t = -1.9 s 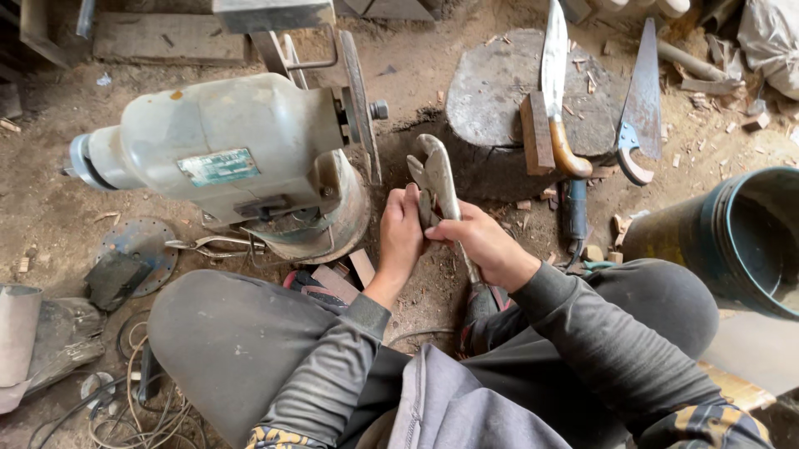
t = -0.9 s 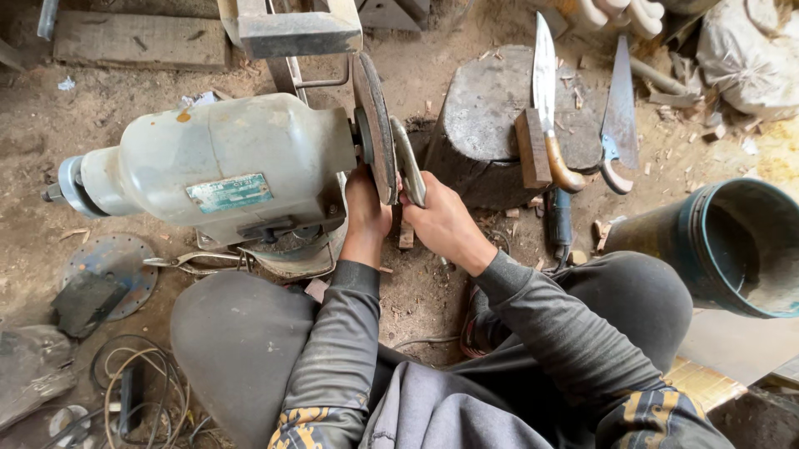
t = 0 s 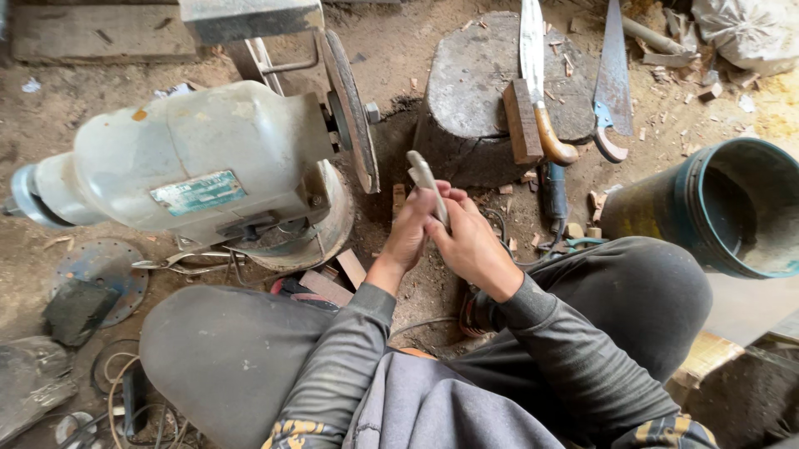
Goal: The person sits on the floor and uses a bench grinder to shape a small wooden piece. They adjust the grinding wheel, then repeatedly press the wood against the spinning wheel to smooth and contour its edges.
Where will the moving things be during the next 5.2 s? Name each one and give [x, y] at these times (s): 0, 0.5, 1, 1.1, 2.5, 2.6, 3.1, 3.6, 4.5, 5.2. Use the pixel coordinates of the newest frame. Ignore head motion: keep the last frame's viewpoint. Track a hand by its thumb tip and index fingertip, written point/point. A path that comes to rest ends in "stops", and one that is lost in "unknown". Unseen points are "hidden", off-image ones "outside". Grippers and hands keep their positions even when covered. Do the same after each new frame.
metal locking pliers: [428, 190] [438, 186] [433, 186] [431, 185] [388, 161] [387, 161] [385, 152] [382, 143] [457, 90] [467, 82]
round grinding disc: [351, 111] [351, 111] [351, 111] [351, 111] [342, 111] [342, 111] [344, 114] [341, 106] [334, 117] [325, 119]
metal hex nut: [372, 112] [372, 112] [372, 112] [372, 112] [368, 116] [367, 116] [368, 114] [366, 107] [357, 116] [352, 116]
left hand: [427, 194]/[449, 186] [430, 161]/[435, 165] [415, 158]/[421, 163] [416, 159]/[422, 163] [344, 158]/[359, 142] [338, 153]/[356, 143] [334, 139]/[357, 127] [334, 129]/[357, 129] [354, 201]/[350, 195] [364, 172]/[350, 166]
right hand: [424, 219]/[431, 198] [507, 214]/[488, 248] [487, 218]/[476, 233] [483, 223]/[485, 226] [400, 217]/[396, 200] [397, 216]/[392, 203] [394, 205]/[393, 194] [386, 179]/[384, 155] [446, 104]/[478, 73] [355, 112]/[347, 119]

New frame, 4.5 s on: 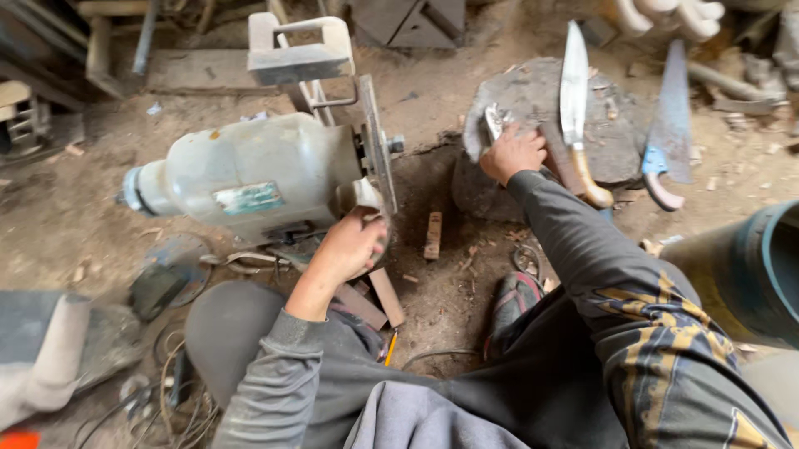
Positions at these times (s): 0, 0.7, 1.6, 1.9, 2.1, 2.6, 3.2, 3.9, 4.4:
left hand: [384, 220]/[383, 215] [394, 195]/[384, 188] [393, 194]/[381, 192] [393, 196]/[382, 193] [393, 196]/[379, 191] [393, 195]/[382, 189] [392, 197]/[381, 192] stops
right hand: [485, 139]/[519, 113] [393, 142]/[386, 147] [399, 139]/[388, 140] [394, 138]/[386, 143] [394, 140]/[383, 136] [393, 147]/[388, 141] [394, 142]/[384, 144] [382, 145]/[375, 139] [380, 150]/[376, 146]

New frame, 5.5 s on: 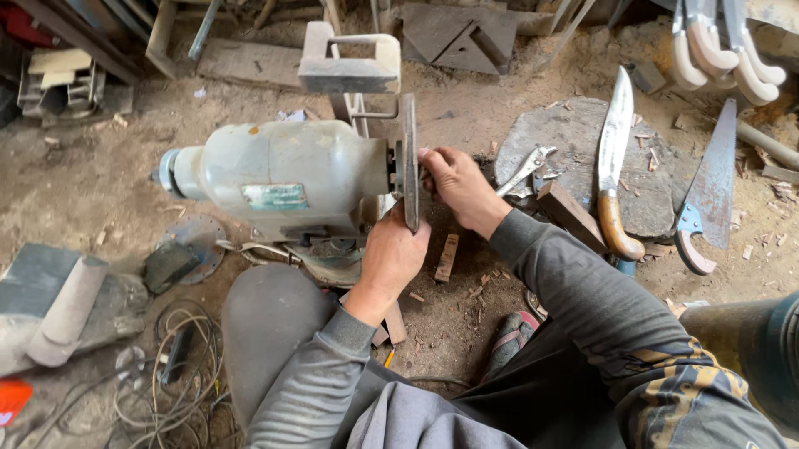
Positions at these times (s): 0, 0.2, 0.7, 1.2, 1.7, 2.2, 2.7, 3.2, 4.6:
round grinding disc: [409, 162] [416, 167] [412, 166] [404, 164] [408, 165] [411, 165] [419, 161] [416, 166] [453, 162]
round metal flange washer: [422, 168] [434, 163] [446, 163] [436, 176] hidden hidden hidden hidden hidden
left hand: [421, 219]/[416, 214] [423, 217]/[416, 207] [423, 219]/[414, 208] [423, 212]/[415, 210] [431, 216]/[422, 212] [433, 214]/[425, 206] [435, 209]/[425, 192] [433, 213]/[423, 193] [477, 204]/[460, 177]
right hand: [424, 153]/[419, 165] [424, 172]/[433, 157] [443, 173]/[442, 147] [426, 141]/[413, 123] [421, 148]/[405, 149] [427, 141]/[411, 138] [538, 109]/[546, 110] [437, 114]/[422, 95] [466, 116]/[458, 107]

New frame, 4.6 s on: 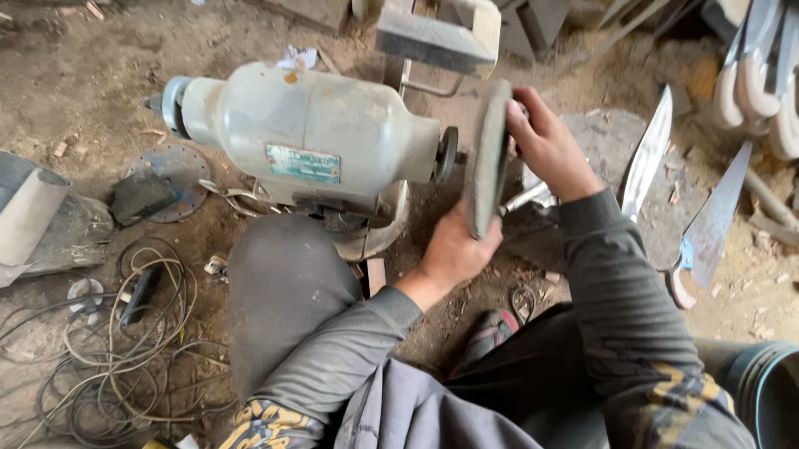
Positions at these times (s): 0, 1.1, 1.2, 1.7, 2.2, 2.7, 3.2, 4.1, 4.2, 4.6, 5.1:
round grinding disc: [488, 158] [539, 187] [522, 176] [518, 164] [501, 160] [507, 163] [505, 160] [488, 163] [487, 161] [492, 161] [466, 155]
left hand: [505, 212]/[492, 177] [505, 214]/[511, 198] [501, 212]/[500, 202] [518, 231]/[504, 176] [507, 229]/[486, 171] [504, 231]/[483, 177] [494, 218]/[461, 174] [423, 220]/[422, 201] [428, 216]/[437, 212] [452, 198]/[472, 202] [427, 203]/[448, 204]
right hand: [517, 111]/[506, 97] [585, 202]/[582, 169] [558, 199]/[553, 171] [500, 174]/[484, 174] [487, 184]/[478, 180] [491, 188]/[484, 170] [492, 182]/[494, 165] [500, 167]/[487, 189] [507, 170]/[491, 178] [493, 187]/[479, 175] [473, 175]/[468, 151]

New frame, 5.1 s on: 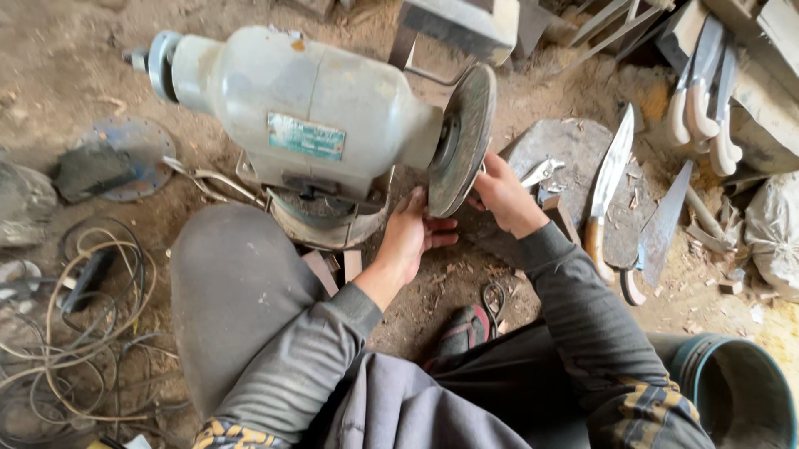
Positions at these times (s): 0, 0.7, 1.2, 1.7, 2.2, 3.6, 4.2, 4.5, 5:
metal hex nut: hidden hidden hidden [498, 184] [494, 169] [508, 157] [487, 146] [482, 146] [475, 147]
left hand: [417, 189]/[437, 192] [419, 215]/[422, 221] [421, 220]/[422, 218] [421, 223]/[425, 218] [427, 226]/[428, 222] [426, 233]/[422, 224] [417, 279]/[422, 273] outside [128, 25]/[155, 45]
right hand: [466, 162]/[460, 140] [521, 117]/[470, 133] [494, 137]/[466, 118] [514, 148]/[487, 157] [506, 165]/[490, 154] [507, 162]/[497, 152] [492, 150]/[482, 125] [491, 150]/[478, 130] [489, 147]/[485, 138]

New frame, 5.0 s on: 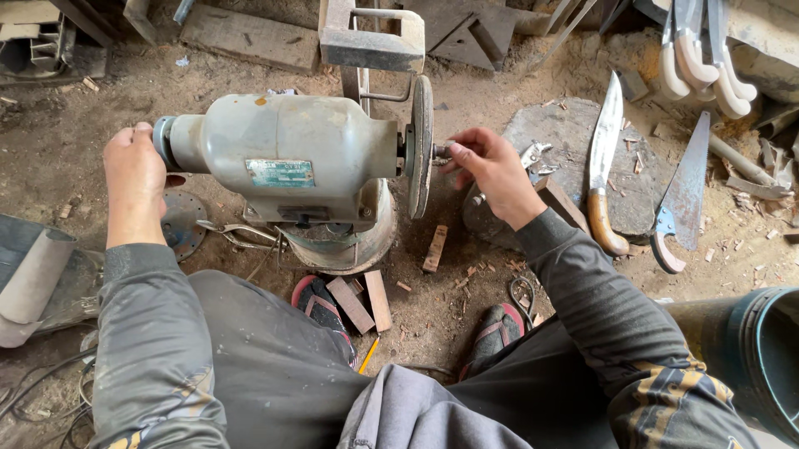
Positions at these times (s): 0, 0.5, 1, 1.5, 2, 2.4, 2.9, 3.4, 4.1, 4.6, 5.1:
metal locking pliers: [529, 157] [529, 157] [529, 157] [529, 157] [529, 157] [529, 157] [529, 157] [529, 157] [529, 157] [529, 157] [531, 176]
left hand: [141, 120]/[165, 130] [138, 121]/[164, 129] [139, 122]/[162, 130] [138, 120]/[161, 127] [137, 119]/[160, 126] [134, 121]/[160, 129] [134, 121]/[157, 131] [147, 120]/[158, 110] [148, 105]/[152, 101] [156, 115]/[171, 142] [138, 135]/[156, 125]
right hand: [455, 148]/[452, 141] [450, 149]/[449, 146] [447, 158]/[443, 146] [452, 131]/[447, 166] [452, 143]/[443, 151] [477, 127]/[455, 166] [470, 138]/[455, 171] [432, 142]/[437, 148] [445, 132]/[440, 151] [516, 146]/[538, 155] [504, 171]/[527, 162]

